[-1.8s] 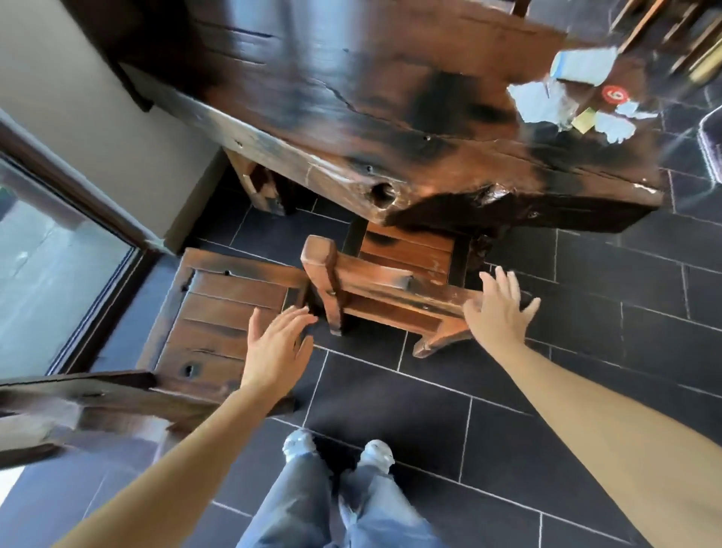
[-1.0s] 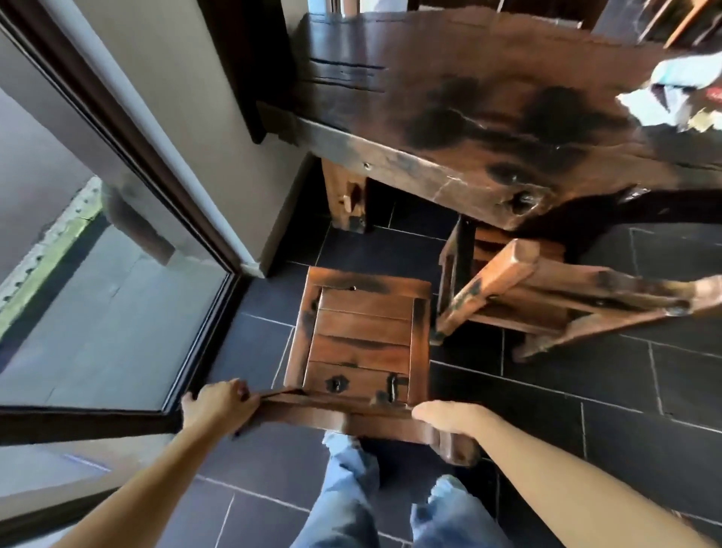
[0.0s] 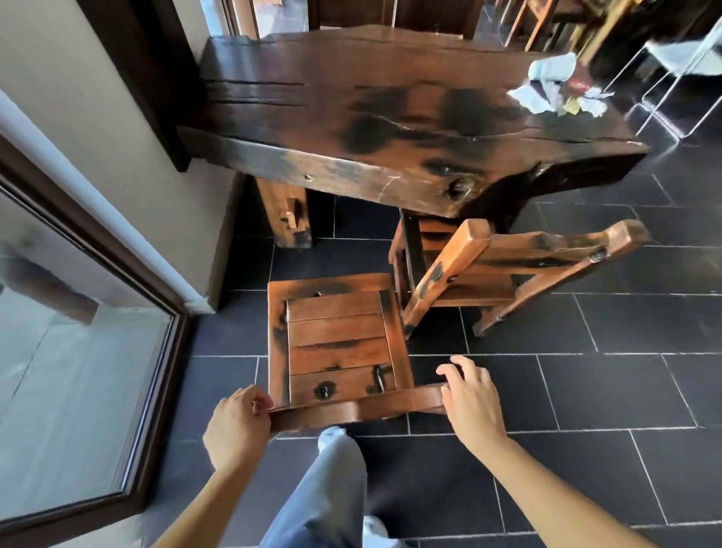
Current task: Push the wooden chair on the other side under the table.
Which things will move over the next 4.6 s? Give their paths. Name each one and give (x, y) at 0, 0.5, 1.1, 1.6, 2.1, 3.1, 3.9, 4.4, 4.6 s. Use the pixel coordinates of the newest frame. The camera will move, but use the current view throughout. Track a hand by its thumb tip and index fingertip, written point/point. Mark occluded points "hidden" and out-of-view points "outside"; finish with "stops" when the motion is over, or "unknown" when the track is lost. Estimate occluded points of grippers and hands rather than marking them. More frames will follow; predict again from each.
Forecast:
wooden chair with knotted seat: (338, 356) (326, 272) (321, 231) (327, 241) (331, 248) (356, 231) (382, 229) stops
left hand: (251, 414)/(269, 408) (242, 287)/(255, 286) (252, 238)/(266, 238) (255, 237)/(266, 238) (252, 237)/(262, 241) (281, 227)/(285, 231) (472, 245)/(463, 221) stops
right hand: (448, 401)/(443, 382) (410, 309)/(409, 296) (413, 265)/(408, 256) (406, 274)/(406, 264) (404, 298)/(406, 272) (421, 231)/(421, 218) (526, 253)/(508, 236) (535, 246)/(517, 238) (533, 247)/(517, 238)

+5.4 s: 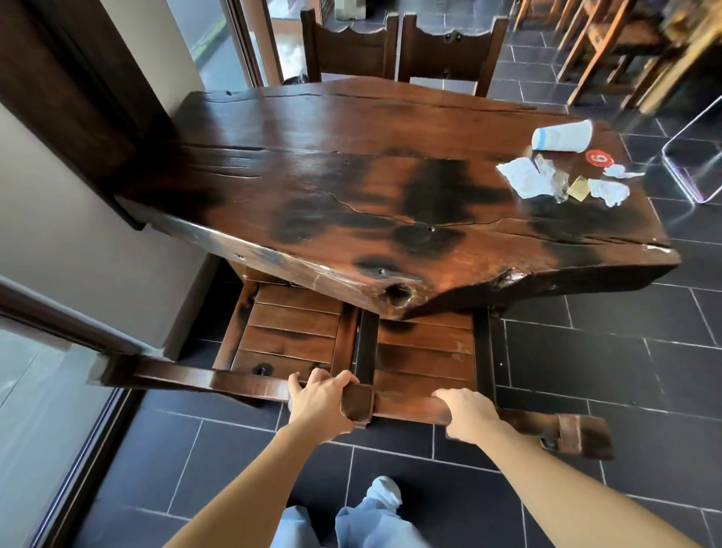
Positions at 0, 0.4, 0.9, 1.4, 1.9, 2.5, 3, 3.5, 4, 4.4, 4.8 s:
wooden chair with knotted seat: (284, 345) (284, 345) (270, 345) (273, 354) (281, 355) (281, 355) (281, 355) (281, 355) (281, 355) (282, 355) (287, 353)
wooden chair with dark-edged seat: (429, 373) (420, 368) (420, 368) (420, 368) (420, 368) (428, 373) (427, 381) (423, 397) (424, 386) stops
left hand: (352, 420)/(356, 381) (238, 412)/(223, 366) (134, 372)/(148, 361) (127, 386)/(147, 370) (260, 383)/(273, 345) (363, 417)/(370, 382) (359, 440)/(369, 404) (357, 474)/(361, 429) (303, 381)/(305, 366) (120, 418)/(131, 373) (114, 395)/(140, 374)
right hand: (452, 425)/(434, 388) (402, 377)/(409, 374) (300, 418)/(310, 369) (298, 439)/(312, 404) (348, 360)/(362, 349) (506, 426)/(492, 391) (513, 456)/(496, 419) (508, 491)/(499, 459) (408, 410)/(409, 412) (294, 440)/(297, 400) (292, 442)/(296, 410)

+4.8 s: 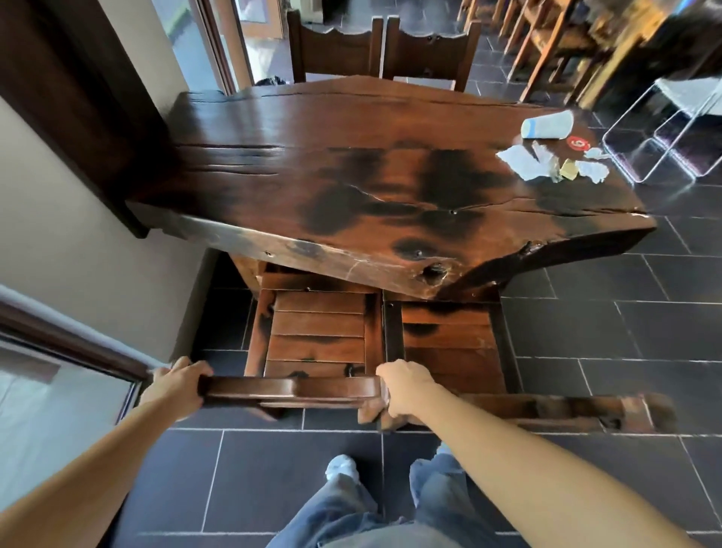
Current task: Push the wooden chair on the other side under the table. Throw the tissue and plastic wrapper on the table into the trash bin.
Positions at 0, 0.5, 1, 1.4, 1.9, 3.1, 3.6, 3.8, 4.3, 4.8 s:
wooden chair with knotted seat: (316, 348) (314, 361) (379, 314) stops
left hand: (192, 396)/(209, 373) (179, 414)/(205, 397) (360, 353)/(362, 314) outside outside outside (706, 120)/(679, 104) (654, 111)/(627, 101) (636, 157)/(612, 168) (601, 157)/(589, 168)
right hand: (392, 409)/(386, 382) (394, 427)/(385, 396) (446, 384)/(446, 347) outside outside outside outside/(710, 85) (673, 98)/(655, 83) (624, 127)/(611, 135) (603, 145)/(589, 153)

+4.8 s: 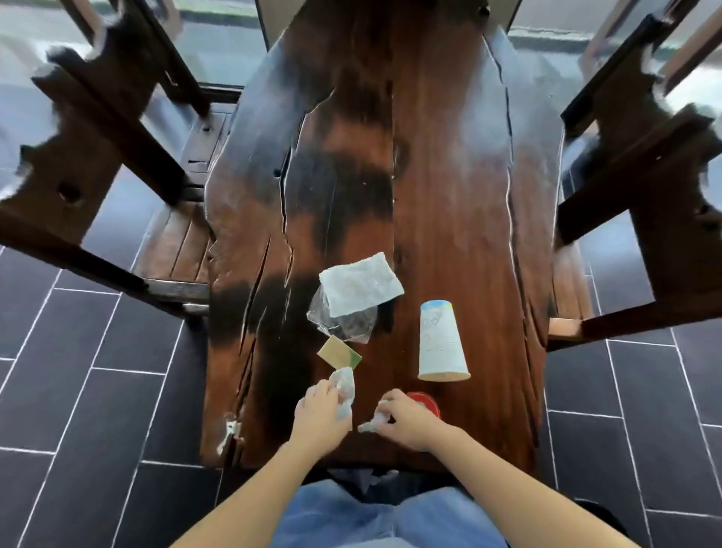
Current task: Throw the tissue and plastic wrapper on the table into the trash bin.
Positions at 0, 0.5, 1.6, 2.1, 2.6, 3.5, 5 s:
large white tissue: (360, 284) (360, 284) (360, 283) (350, 271) (381, 264) (601, 410) outside
crumpled white tissue: (342, 390) (338, 376) (314, 318) (311, 334) (302, 339) (584, 422) outside
small white tissue scrap: (373, 423) (341, 375) hidden hidden hidden hidden hidden
clear plastic wrapper: (342, 320) (342, 320) (342, 320) (339, 284) (302, 248) stops
left hand: (345, 407)/(338, 391) (351, 366)/(341, 359) (315, 309)/(314, 303) (312, 324)/(308, 317) (305, 331)/(297, 324) (602, 419)/(598, 407) outside/(650, 546)
right hand: (372, 422)/(376, 412) (344, 377)/(328, 372) (378, 303)/(371, 297) (380, 265)/(371, 262) (387, 263)/(395, 242) (598, 424)/(616, 394) outside

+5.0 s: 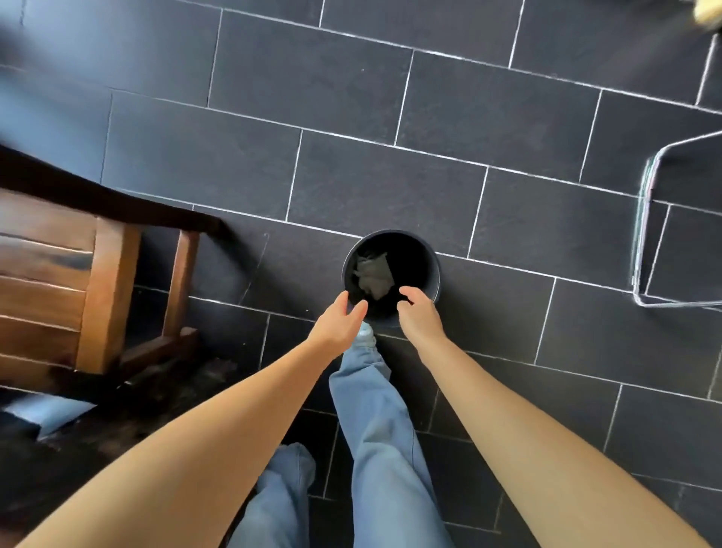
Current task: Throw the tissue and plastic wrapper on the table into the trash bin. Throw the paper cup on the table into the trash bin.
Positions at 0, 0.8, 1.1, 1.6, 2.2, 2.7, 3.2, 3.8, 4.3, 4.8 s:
clear plastic wrapper: outside outside outside outside outside outside outside (330, 333) (407, 292) (374, 284)
small yellow-green packet: outside outside outside outside outside outside outside (334, 376) (403, 313) hidden
left hand: (365, 299)/(347, 289) outside outside outside outside outside outside (324, 396)/(324, 385) (392, 323)/(382, 311) (364, 314)/(337, 277)
right hand: (404, 303)/(401, 284) outside outside outside outside outside outside (361, 383)/(350, 350) (425, 311)/(436, 299) (394, 292)/(406, 275)

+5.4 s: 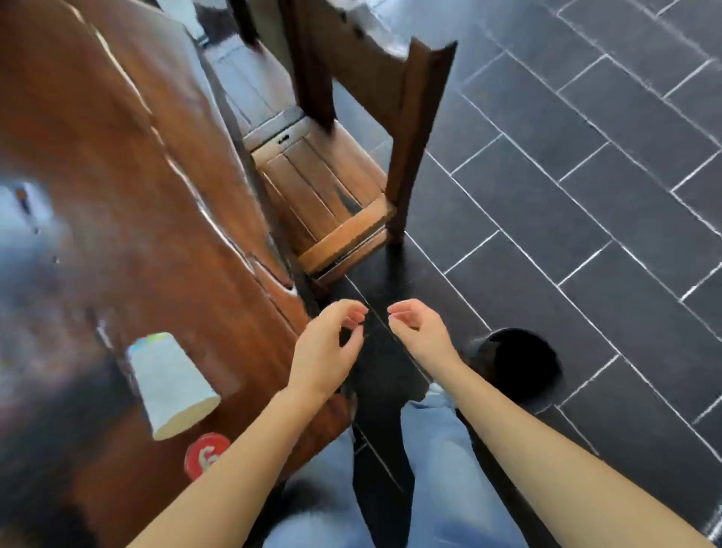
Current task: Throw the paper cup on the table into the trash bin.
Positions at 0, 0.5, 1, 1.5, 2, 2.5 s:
white paper cup: (171, 385) (171, 385) (200, 381) (446, 346) (575, 375) (573, 357)
left hand: (362, 328)/(367, 310) (181, 444)/(195, 437) (182, 415)/(191, 407) (425, 367)/(424, 367) (569, 364)/(554, 347) (545, 359)/(534, 327)
right hand: (391, 326)/(387, 316) (146, 346)/(142, 318) (211, 347)/(224, 338) (486, 372)/(485, 365) (606, 400)/(593, 396) (589, 377)/(581, 371)

